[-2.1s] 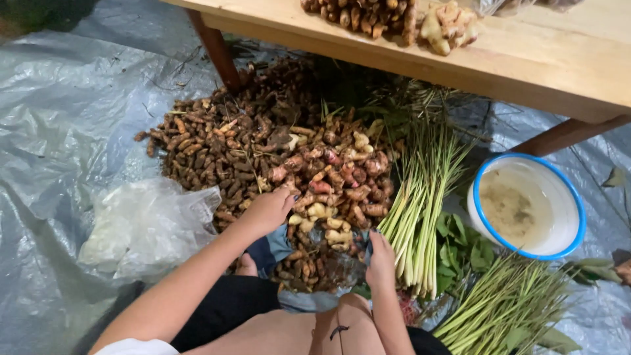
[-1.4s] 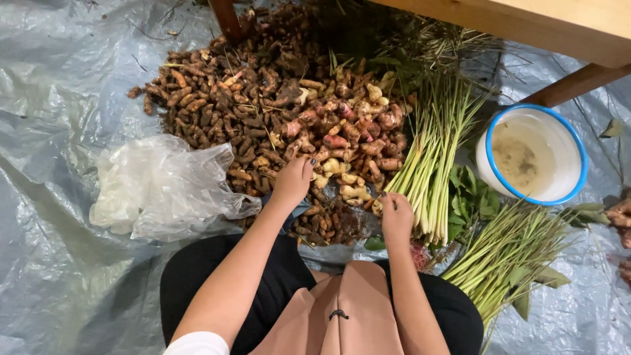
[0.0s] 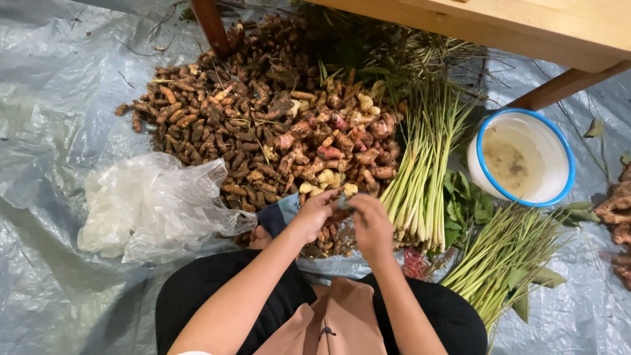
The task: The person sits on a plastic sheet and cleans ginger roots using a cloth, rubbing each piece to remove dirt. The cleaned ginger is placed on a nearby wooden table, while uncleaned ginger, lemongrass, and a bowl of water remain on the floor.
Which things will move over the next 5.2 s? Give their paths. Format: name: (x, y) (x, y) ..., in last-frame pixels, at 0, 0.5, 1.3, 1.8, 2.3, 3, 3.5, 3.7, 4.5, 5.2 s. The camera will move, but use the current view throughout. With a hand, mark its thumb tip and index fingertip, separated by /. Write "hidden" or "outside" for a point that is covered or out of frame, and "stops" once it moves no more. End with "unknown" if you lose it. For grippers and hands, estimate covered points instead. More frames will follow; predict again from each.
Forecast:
small blue-grey cloth: (343, 204) (354, 198) (370, 199) (369, 202) (358, 203) (351, 223) (366, 216) (352, 220) (355, 216) (365, 213)
pale yellow ginger root: (344, 194) (344, 194) (352, 203) (345, 201) (340, 204) (345, 199) (341, 195) (340, 196) (346, 205) (330, 203)
left hand: (343, 202)/(342, 191) (345, 207)/(345, 191) (344, 213)/(348, 200) (332, 193)/(339, 202) (338, 192)/(340, 195) (326, 192)/(343, 187) (332, 196)/(340, 182) (334, 202)/(336, 196) (340, 212)/(341, 202) (327, 202)/(329, 193)
right hand: (357, 210)/(350, 202) (362, 207)/(355, 198) (381, 199)/(378, 194) (367, 203)/(368, 198) (358, 205)/(357, 195) (346, 214)/(348, 210) (365, 214)/(359, 208) (339, 214)/(346, 206) (357, 209)/(352, 209) (361, 205)/(357, 199)

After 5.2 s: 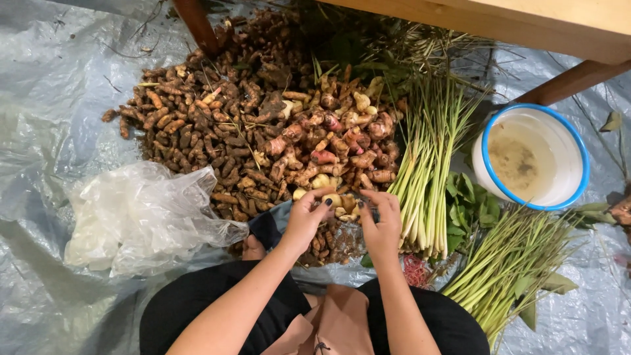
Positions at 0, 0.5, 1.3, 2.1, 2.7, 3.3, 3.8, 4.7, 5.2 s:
small blue-grey cloth: (369, 209) (355, 213) (365, 211) (354, 207) (377, 205) (364, 212) (350, 207) (331, 216) (363, 206)
pale yellow ginger root: (331, 201) (340, 205) (345, 209) (339, 206) (348, 209) (347, 211) (333, 213) hidden hidden
left hand: (329, 199)/(332, 188) (337, 211)/(343, 197) (334, 211)/(342, 200) (340, 218)/(342, 210) (340, 217)/(336, 214) (336, 212)/(338, 229) (330, 205)/(331, 224) (317, 210)/(315, 229) (345, 225)/(336, 239)
right hand: (364, 202)/(360, 195) (351, 209)/(348, 206) (366, 209)/(359, 208) (356, 205)/(355, 202) (377, 204)/(380, 186) (367, 206)/(363, 209) (342, 207)/(346, 203) (333, 225)/(329, 210) (358, 209)/(364, 197)

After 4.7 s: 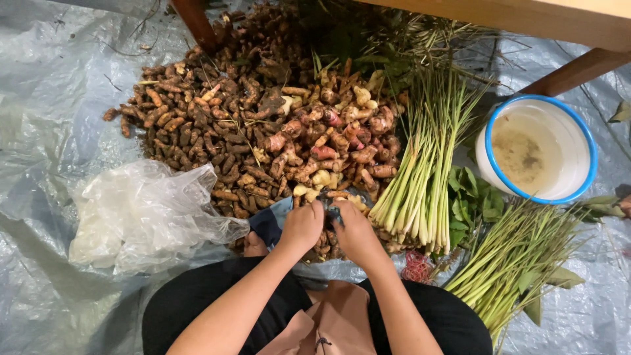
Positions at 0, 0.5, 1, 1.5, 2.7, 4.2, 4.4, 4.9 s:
small blue-grey cloth: (332, 211) (364, 201) (340, 205) (370, 202) (361, 217) (374, 214) (335, 215) (357, 206)
pale yellow ginger root: hidden hidden (329, 208) (330, 208) (336, 205) (344, 214) (329, 209) (337, 208)
left hand: (319, 205)/(317, 225) (346, 220)/(338, 234) (329, 197)/(330, 226) (329, 192)/(336, 213) (334, 210)/(332, 211) (334, 220)/(338, 207) (329, 227)/(332, 217) (336, 210)/(334, 223)
right hand: (334, 220)/(330, 205) (360, 204)/(365, 192) (342, 204)/(344, 190) (367, 201)/(363, 185) (346, 211)/(348, 200) (374, 211)/(379, 194) (343, 214)/(338, 203) (357, 202)/(350, 198)

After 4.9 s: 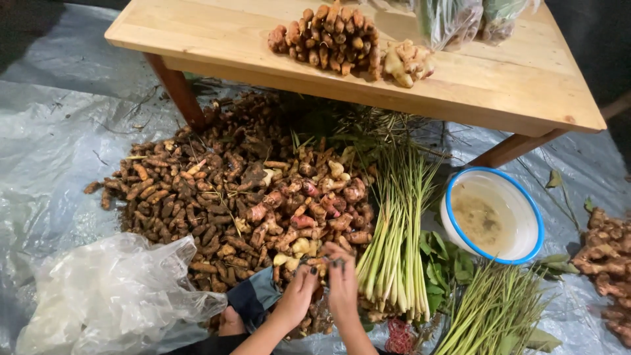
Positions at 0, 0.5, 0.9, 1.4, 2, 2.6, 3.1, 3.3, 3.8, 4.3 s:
small blue-grey cloth: (334, 264) (349, 264) (302, 276) (335, 266) (348, 263) (439, 103) (440, 70) (443, 75) (416, 187) hidden
pale yellow ginger root: (317, 267) (325, 271) (317, 266) (307, 259) (334, 259) (436, 82) (432, 51) (425, 52) (424, 66) hidden
left hand: (315, 270)/(314, 283) (323, 277)/(326, 275) (295, 271)/(307, 271) (298, 253)/(298, 254) (321, 261)/(320, 266) (326, 261)/(324, 280) (322, 262)/(322, 270) (324, 266)/(329, 263) (315, 265)/(316, 278) (314, 257)/(316, 240)
right hand: (335, 261)/(328, 257) (355, 257)/(346, 255) (305, 280)/(297, 262) (326, 266)/(327, 263) (342, 257)/(341, 245) (452, 83)/(444, 74) (435, 63)/(433, 45) (436, 68)/(438, 49) (421, 166)/(414, 178) (343, 275)/(346, 257)

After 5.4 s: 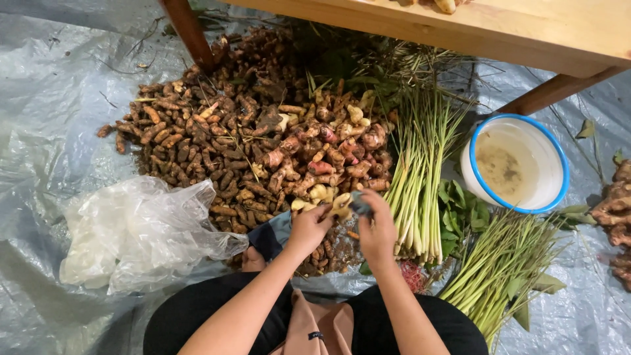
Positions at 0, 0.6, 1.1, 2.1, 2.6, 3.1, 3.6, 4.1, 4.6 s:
small blue-grey cloth: (360, 204) (366, 206) (388, 202) (346, 210) (350, 220) (340, 226) (348, 212) (350, 214) (359, 204)
branched pale yellow ginger root: (339, 206) (343, 206) (341, 204) (342, 223) (345, 207) (329, 213) (334, 203) (333, 214) (340, 208)
left hand: (335, 219)/(332, 206) (331, 216)/(331, 207) (331, 211)/(326, 205) (336, 231)/(345, 221) (334, 216)/(334, 215) (319, 201)/(320, 214) (328, 207)/(321, 203) (332, 220)/(330, 205) (332, 215)/(325, 204)
right hand: (358, 215)/(358, 195) (362, 209)/(356, 200) (393, 208)/(382, 192) (358, 211)/(351, 210) (347, 208)/(344, 194) (330, 227)/(342, 224) (350, 214)/(346, 201) (354, 214)/(340, 203) (361, 213)/(361, 195)

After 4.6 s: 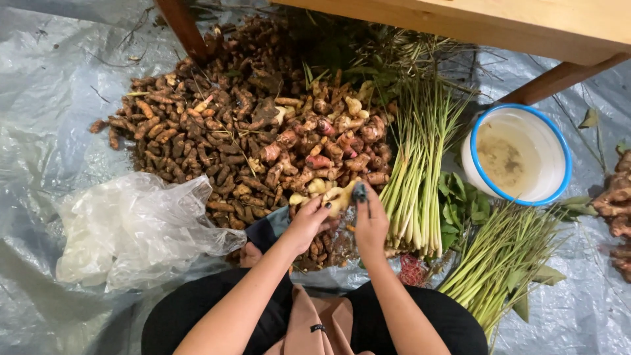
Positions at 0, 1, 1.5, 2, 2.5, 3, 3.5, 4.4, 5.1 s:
small blue-grey cloth: (360, 193) (348, 214) (328, 208) (367, 199) (316, 223) (328, 224) hidden hidden hidden
branched pale yellow ginger root: (340, 197) (329, 202) (321, 207) (332, 204) (309, 196) (318, 198) (328, 207) (328, 207) (302, 200)
left hand: (332, 205)/(326, 195) (325, 209)/(319, 203) (321, 217)/(323, 217) (328, 213)/(322, 213) (302, 194)/(308, 200) (306, 200)/(309, 208) (317, 202)/(315, 201) (329, 207)/(321, 203) (292, 186)/(305, 184)
right hand: (361, 203)/(362, 184) (342, 207)/(341, 207) (336, 210)/(329, 204) (372, 199)/(365, 194) (331, 222)/(319, 219) (321, 223)/(324, 221) (338, 218)/(336, 197) (344, 205)/(335, 211) (326, 234)/(310, 230)

